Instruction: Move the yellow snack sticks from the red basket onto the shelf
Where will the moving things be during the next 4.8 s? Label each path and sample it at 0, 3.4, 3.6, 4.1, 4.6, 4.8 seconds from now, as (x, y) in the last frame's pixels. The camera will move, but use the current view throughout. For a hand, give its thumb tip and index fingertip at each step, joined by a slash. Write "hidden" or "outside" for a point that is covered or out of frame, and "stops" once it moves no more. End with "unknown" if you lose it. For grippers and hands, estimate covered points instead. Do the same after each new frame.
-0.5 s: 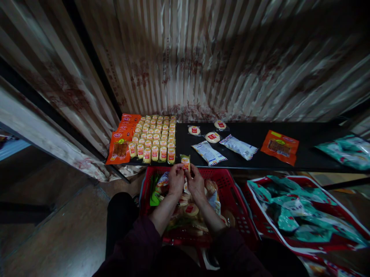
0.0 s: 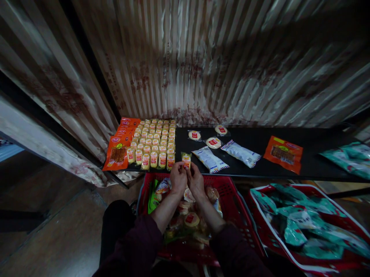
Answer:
yellow snack packet with red label: (186, 161) (179, 123) stops
left hand: (185, 170)/(185, 165) (191, 128)/(189, 127) unknown

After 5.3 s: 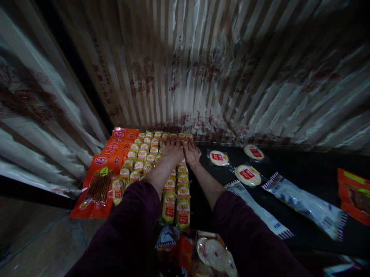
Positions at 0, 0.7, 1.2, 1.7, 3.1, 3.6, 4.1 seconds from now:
left hand: (182, 147)/(179, 140) (182, 152)/(179, 142) (185, 180)/(180, 163) (182, 178)/(178, 162) (153, 250)/(159, 234) (155, 249)/(161, 228) (157, 239)/(159, 223)
right hand: (186, 142)/(185, 138) (197, 148)/(192, 143) (191, 160)/(186, 151) unknown

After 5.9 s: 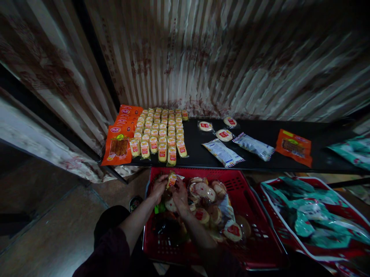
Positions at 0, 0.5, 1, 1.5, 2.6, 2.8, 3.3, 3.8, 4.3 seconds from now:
yellow snack packet with red label: (172, 182) (170, 182) (159, 179) (152, 162) (153, 151) stops
left hand: (168, 182)/(170, 176) (165, 183)/(168, 180) (157, 184)/(157, 177) (149, 168)/(150, 162) (151, 160)/(148, 150) (151, 160)/(149, 149) (151, 159)/(151, 148) stops
right hand: (170, 185)/(172, 175) (171, 186)/(172, 177) (162, 186)/(162, 175) (156, 176)/(155, 163) (156, 166)/(153, 154) (156, 166)/(154, 154) (157, 167)/(154, 155) (161, 168)/(155, 156) (163, 162)/(163, 150)

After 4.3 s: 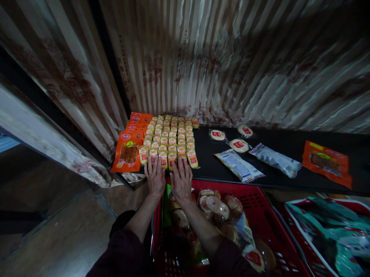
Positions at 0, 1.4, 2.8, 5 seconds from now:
left hand: (162, 169)/(161, 158) (163, 168)/(160, 157) (173, 205)/(176, 200) (180, 194)/(181, 192)
right hand: (173, 173)/(173, 161) (169, 171)/(172, 158) (187, 207)/(185, 193) (184, 203)/(181, 197)

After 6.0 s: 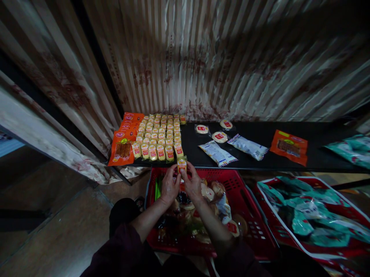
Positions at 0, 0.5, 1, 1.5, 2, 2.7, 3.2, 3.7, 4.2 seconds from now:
yellow snack packet with red label: (182, 165) (180, 152) stops
left hand: (179, 174)/(178, 166) (176, 167)/(178, 156) (176, 165)/(179, 156) (173, 165)/(177, 155) stops
right hand: (182, 169)/(184, 162) (180, 155)/(183, 150) (181, 154)/(181, 150) (179, 155)/(182, 151) (179, 153)/(182, 151) (179, 152)/(180, 152) (180, 153)/(181, 155) (180, 157)/(182, 155) (179, 157)/(181, 151)

